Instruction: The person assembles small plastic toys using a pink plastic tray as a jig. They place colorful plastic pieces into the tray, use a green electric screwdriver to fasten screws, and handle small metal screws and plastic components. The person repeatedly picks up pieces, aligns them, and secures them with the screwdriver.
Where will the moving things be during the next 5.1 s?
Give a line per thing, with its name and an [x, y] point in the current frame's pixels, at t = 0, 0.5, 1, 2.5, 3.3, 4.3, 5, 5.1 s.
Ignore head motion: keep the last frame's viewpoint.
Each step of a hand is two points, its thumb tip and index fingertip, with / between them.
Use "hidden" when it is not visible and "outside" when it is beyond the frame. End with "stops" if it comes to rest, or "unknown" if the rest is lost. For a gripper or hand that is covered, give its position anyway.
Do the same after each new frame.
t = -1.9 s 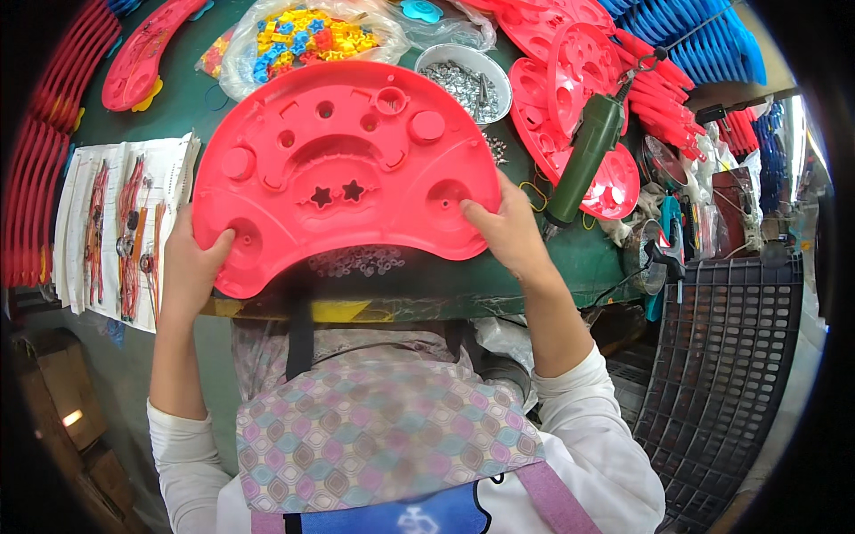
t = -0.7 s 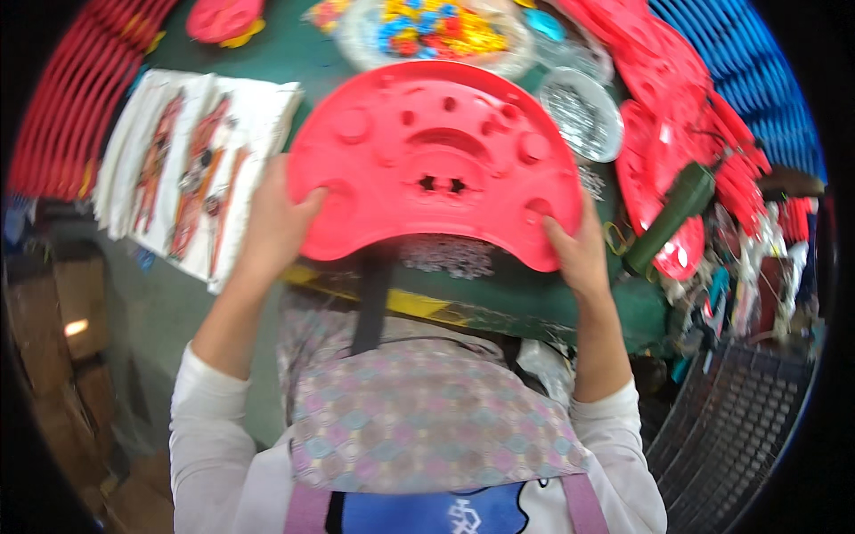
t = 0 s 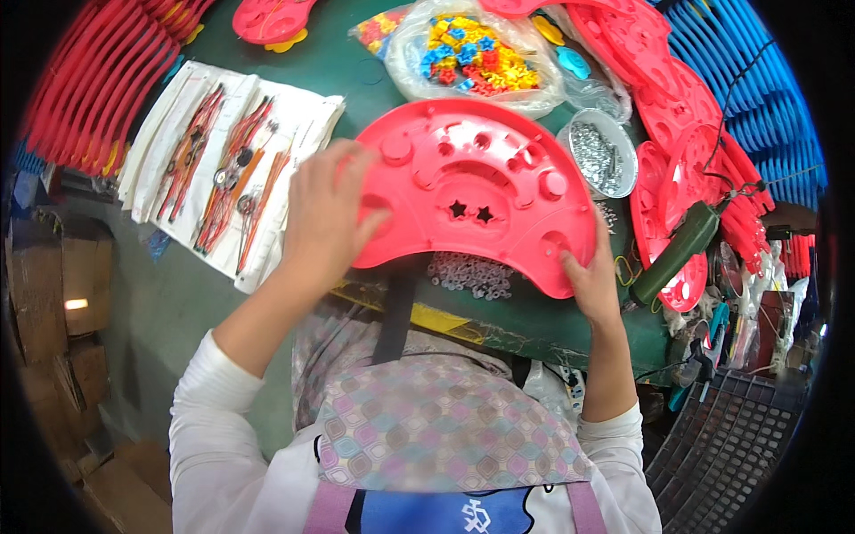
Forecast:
left hand: [388, 210]/[373, 163] [440, 166]/[431, 143] [449, 76]/[438, 79] [444, 214]/[451, 205] [491, 311]/[486, 299] [452, 218]/[451, 209] [446, 213]/[447, 203] [444, 213]/[447, 203]
right hand: [563, 253]/[589, 202] [497, 92]/[491, 79] [448, 92]/[445, 69] [503, 290]/[504, 277] [527, 270]/[534, 259] [492, 225]/[491, 216] [518, 210]/[523, 190] [558, 208]/[568, 188]

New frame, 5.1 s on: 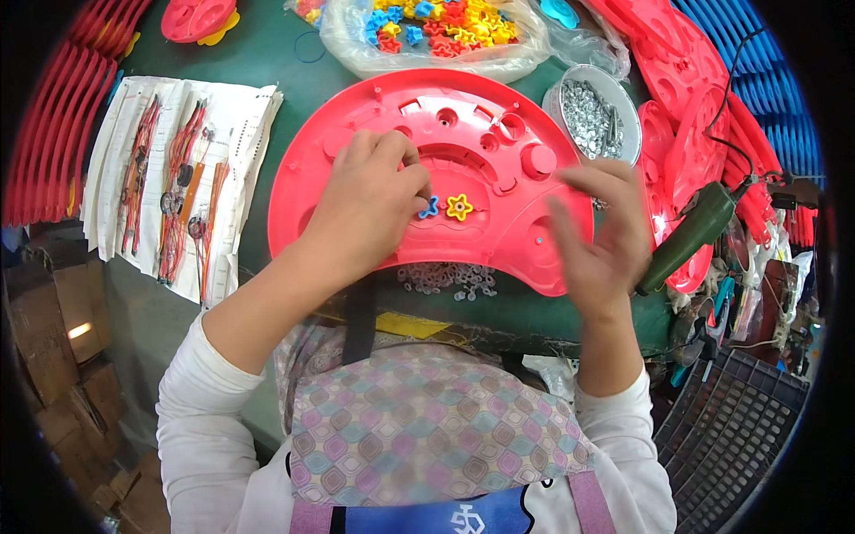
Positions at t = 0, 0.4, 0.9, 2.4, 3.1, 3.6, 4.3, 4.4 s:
green electric screwdriver: [687, 236] [685, 231] [660, 271] [652, 346] [570, 371] [630, 332] [686, 331] [674, 322]
orange circuit board with wires and speaker: [218, 187] [218, 187] [218, 187] [218, 187] [218, 187] [96, 170] [446, 205] [454, 207]
left hand: [414, 203]/[415, 192] [414, 199]/[413, 188] [411, 184]/[412, 173] [468, 296]/[453, 288] [356, 266]/[340, 249] [121, 183]/[121, 191] [420, 219]/[418, 198] [437, 216]/[432, 204]
right hand: [549, 196]/[562, 173] [686, 249]/[698, 235] [723, 309]/[652, 197] [666, 440]/[649, 249] [590, 507]/[540, 250] [667, 458]/[628, 199] [717, 434]/[740, 223] [698, 431]/[718, 211]

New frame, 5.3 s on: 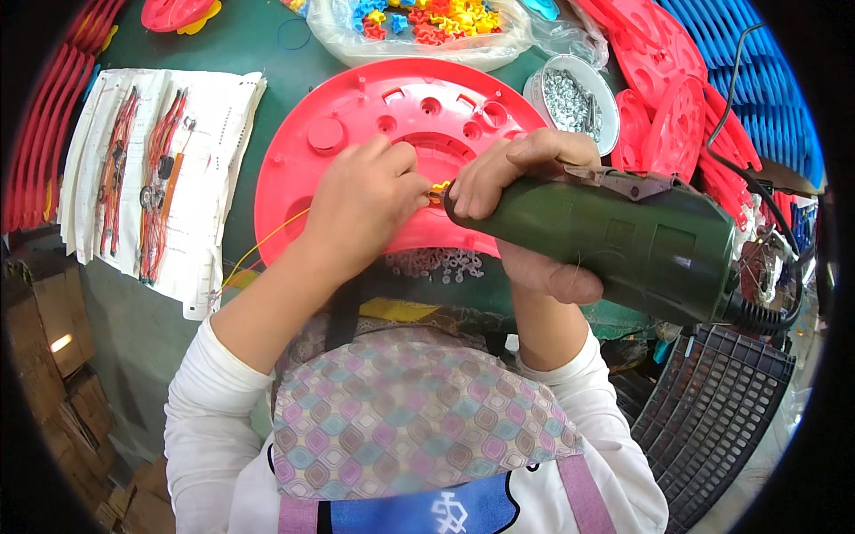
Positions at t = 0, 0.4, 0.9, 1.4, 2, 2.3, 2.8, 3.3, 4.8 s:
green electric screwdriver: [598, 238] [595, 235] [705, 248] [684, 235] [676, 274] [677, 284] [669, 281] [670, 285] [675, 290]
orange circuit board with wires and speaker: [430, 198] [428, 197] [431, 191] [403, 193] stops
left hand: [417, 199]/[414, 193] [415, 197]/[415, 191] [431, 204]/[438, 177] [508, 233]/[518, 213] [523, 238]/[518, 224] [515, 239]/[511, 232] [500, 229]/[510, 217] [509, 235]/[513, 223] [500, 229]/[500, 220]
right hand: [587, 313]/[508, 131] [580, 310]/[490, 121] [721, 293]/[704, 176] [705, 276]/[682, 179] [703, 334]/[698, 212] [699, 354]/[705, 219] [679, 351]/[668, 211] [680, 359]/[673, 214] [680, 377]/[672, 212]

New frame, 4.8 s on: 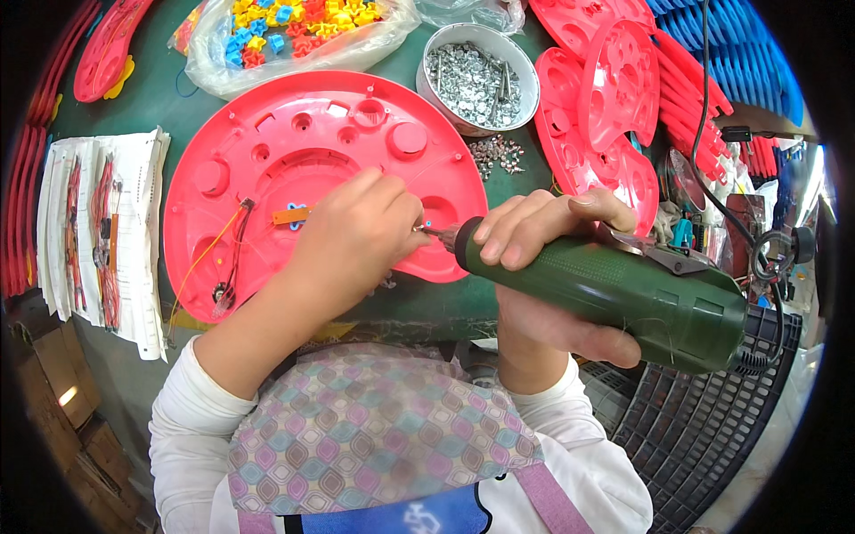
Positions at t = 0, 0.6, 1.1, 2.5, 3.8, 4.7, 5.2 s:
green electric screwdriver: [608, 287] [585, 267] [578, 250] [631, 226] [324, 331] [199, 265] [178, 263]
left hand: [408, 231]/[403, 222] [406, 230]/[404, 218] [380, 222]/[387, 195] [346, 214]/[337, 199] [251, 275]/[228, 270] [243, 300]/[213, 280] [246, 300]/[214, 280]
right hand: [631, 397]/[588, 180] [580, 349]/[499, 181] [626, 376]/[543, 126] [672, 332]/[601, 93] [481, 465]/[234, 178] [188, 353]/[177, 165] [150, 350]/[164, 219]

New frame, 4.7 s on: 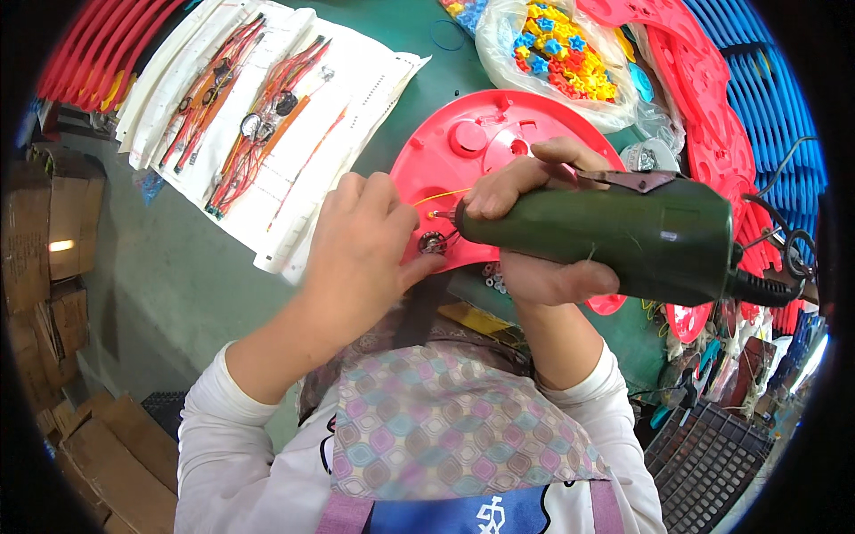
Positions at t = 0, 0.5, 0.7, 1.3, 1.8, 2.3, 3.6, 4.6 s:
green electric screwdriver: [601, 234] [579, 219] [598, 209] [693, 288] [700, 306] [705, 309] [670, 338] [688, 272]
orange circuit board with wires and speaker: [538, 218] [538, 218] [538, 218] [538, 218] [516, 222] [520, 224] [533, 224] [516, 217]
left hand: [424, 261]/[411, 228] [429, 263]/[411, 229] [429, 257]/[410, 231] [502, 216]/[518, 200] [581, 175]/[591, 163] [580, 170]/[590, 160] [509, 281]/[513, 262] [496, 223]/[508, 208]
right hand: [622, 295]/[522, 123] [563, 278]/[452, 149] [635, 264]/[515, 108] [731, 345]/[715, 224] [724, 354]/[717, 246] [727, 353]/[725, 256] [676, 388]/[649, 286] [700, 299]/[644, 166]

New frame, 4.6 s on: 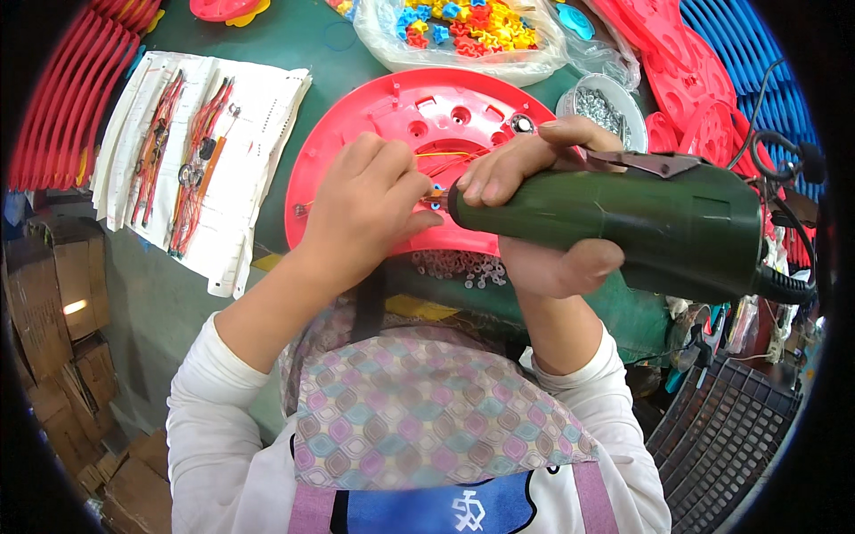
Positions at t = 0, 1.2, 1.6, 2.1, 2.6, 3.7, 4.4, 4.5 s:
green electric screwdriver: [612, 224] [576, 167] [708, 215] [698, 175] [728, 209] [705, 178] [698, 182] [697, 182]
orange circuit board with wires and speaker: [436, 198] hidden [453, 206] stops
left hand: [417, 208]/[418, 191] [414, 196]/[416, 185] [426, 210]/[430, 191] [571, 152]/[573, 144] [588, 130]/[591, 131] [512, 147]/[517, 138] [507, 154]/[518, 136] [506, 156]/[517, 142]
right hand: [619, 263]/[537, 104] [516, 220]/[455, 100] [746, 243]/[708, 128] [696, 141]/[690, 128] [746, 200]/[729, 153] [726, 183]/[674, 90] [728, 194]/[680, 101] [728, 197]/[680, 102]

